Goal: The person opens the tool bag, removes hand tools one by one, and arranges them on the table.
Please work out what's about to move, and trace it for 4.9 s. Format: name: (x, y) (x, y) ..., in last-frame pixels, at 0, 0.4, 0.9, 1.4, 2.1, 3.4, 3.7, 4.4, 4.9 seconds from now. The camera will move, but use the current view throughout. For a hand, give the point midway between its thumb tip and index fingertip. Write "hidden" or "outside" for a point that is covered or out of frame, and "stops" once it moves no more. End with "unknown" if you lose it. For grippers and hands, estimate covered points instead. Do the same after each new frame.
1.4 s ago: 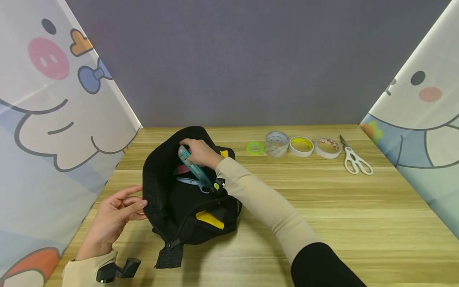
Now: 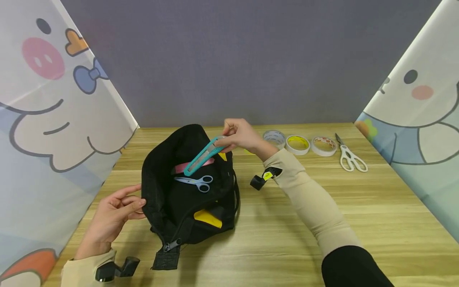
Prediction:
teal utility knife: (204, 156) (219, 148) (243, 144) (260, 151) (261, 164) (256, 176) (253, 177) (252, 179) (251, 180)
right hand: (220, 141) (244, 138) (268, 145) (276, 159) (273, 175) (266, 185) (266, 186) (262, 191) (263, 191)

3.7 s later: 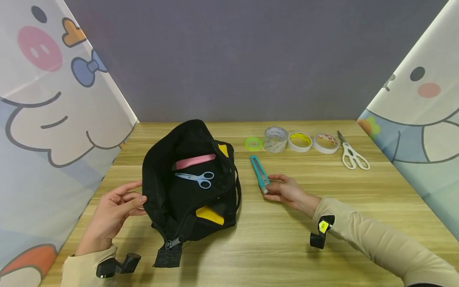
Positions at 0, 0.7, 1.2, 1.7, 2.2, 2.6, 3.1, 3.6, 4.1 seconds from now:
right hand: (268, 183) (265, 188) (265, 189) (264, 174) (240, 155) (212, 148) (183, 157) (173, 172) (181, 179)

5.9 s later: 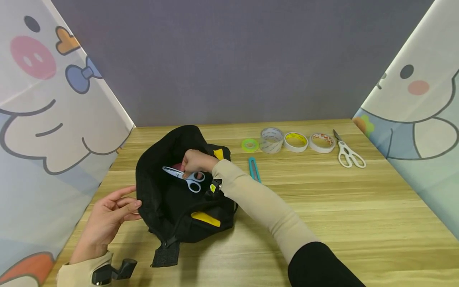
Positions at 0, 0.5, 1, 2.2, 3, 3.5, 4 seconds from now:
small light blue scissors: (186, 177) (185, 170) (186, 166) (221, 156) (257, 154) (272, 160) (276, 167)
right hand: (179, 177) (177, 171) (179, 166) (218, 154) (257, 152) (273, 158) (277, 166)

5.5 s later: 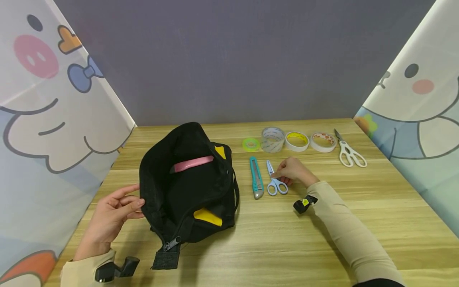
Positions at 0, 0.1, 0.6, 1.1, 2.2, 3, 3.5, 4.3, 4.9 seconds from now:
right hand: (276, 179) (276, 179) (276, 171) (259, 156) (207, 145) (173, 166) (174, 186) (203, 203) (187, 233)

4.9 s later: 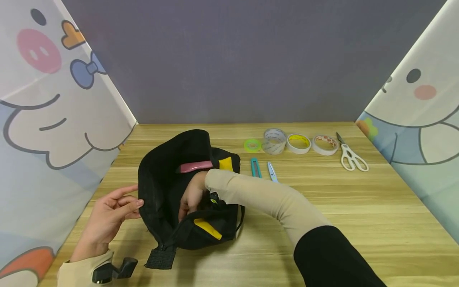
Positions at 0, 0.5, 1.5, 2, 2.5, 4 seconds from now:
right hand: (187, 233) (199, 225) (217, 201) (202, 205) (190, 191) unknown

